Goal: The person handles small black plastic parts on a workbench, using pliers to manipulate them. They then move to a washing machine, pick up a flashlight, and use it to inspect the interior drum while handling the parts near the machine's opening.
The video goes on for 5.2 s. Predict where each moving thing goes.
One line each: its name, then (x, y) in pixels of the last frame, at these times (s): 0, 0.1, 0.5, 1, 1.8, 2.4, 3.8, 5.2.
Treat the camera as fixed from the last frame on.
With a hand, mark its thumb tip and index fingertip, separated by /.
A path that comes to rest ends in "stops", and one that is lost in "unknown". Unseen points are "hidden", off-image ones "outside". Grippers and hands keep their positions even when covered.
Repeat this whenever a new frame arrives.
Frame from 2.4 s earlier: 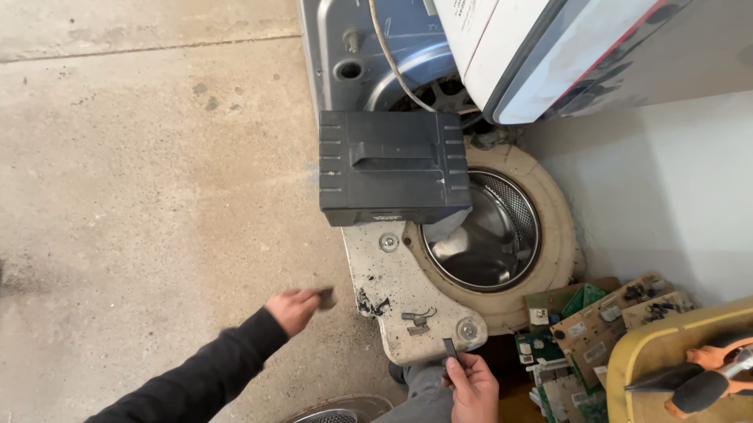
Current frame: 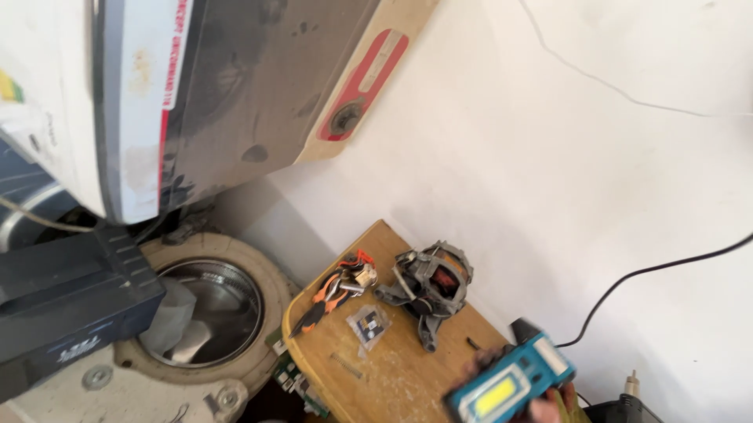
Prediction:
small black plastic part: hidden hidden outside outside outside outside outside (167, 422)
teal handheld blower with flashlight: (512, 383) (477, 399) (350, 419) (261, 405) (302, 380) (299, 388) (301, 386) outside
right hand: (520, 372)/(497, 333) (487, 389)/(446, 360) (340, 397)/(323, 413) (275, 392)/(250, 402) (314, 364)/(296, 375) (314, 376)/(295, 386) (315, 374)/(295, 381) outside/(214, 420)

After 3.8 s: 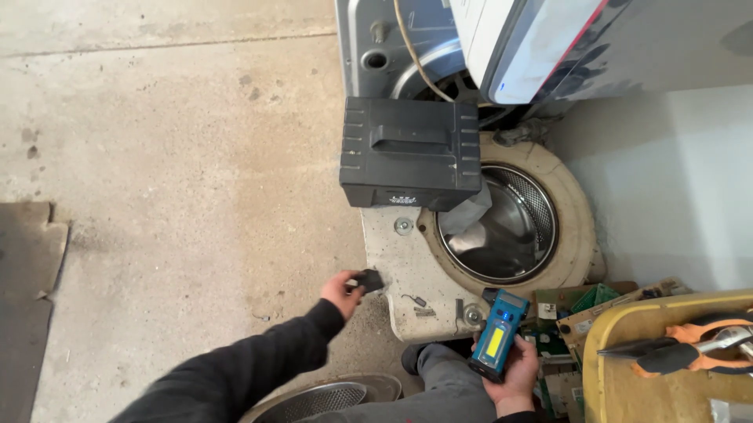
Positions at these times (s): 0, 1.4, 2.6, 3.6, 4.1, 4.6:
small black plastic part: (368, 281) (385, 280) (351, 257) (354, 264) (376, 276) (384, 283)
teal handheld blower with flashlight: (498, 335) (413, 328) outside outside hidden hidden
left hand: (360, 290)/(360, 277) (374, 283)/(380, 266) (349, 261)/(346, 239) (350, 268)/(350, 251) (368, 283)/(370, 266) (375, 289)/(378, 275)
right hand: (519, 337)/(493, 325) (420, 328)/(416, 306) outside outside unknown

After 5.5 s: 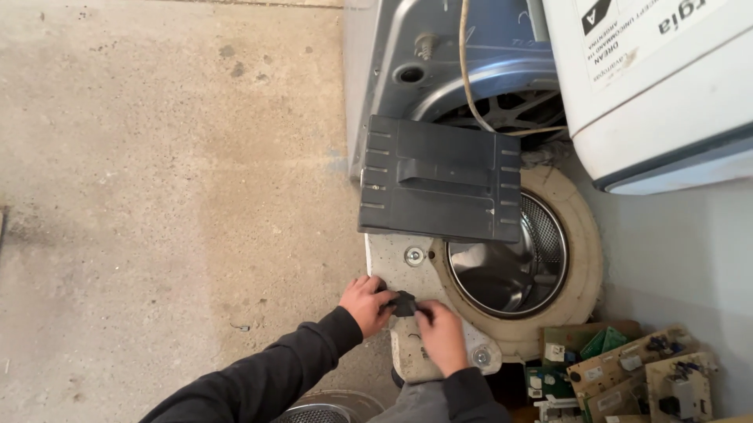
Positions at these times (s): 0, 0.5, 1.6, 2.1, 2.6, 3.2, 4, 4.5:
small dark gray rectangular strip: (420, 309) (410, 302) hidden hidden (402, 308) stops
right hand: (419, 312)/(421, 304) (407, 315)/(408, 307) (403, 313)/(402, 303) (400, 311)/(401, 301) stops

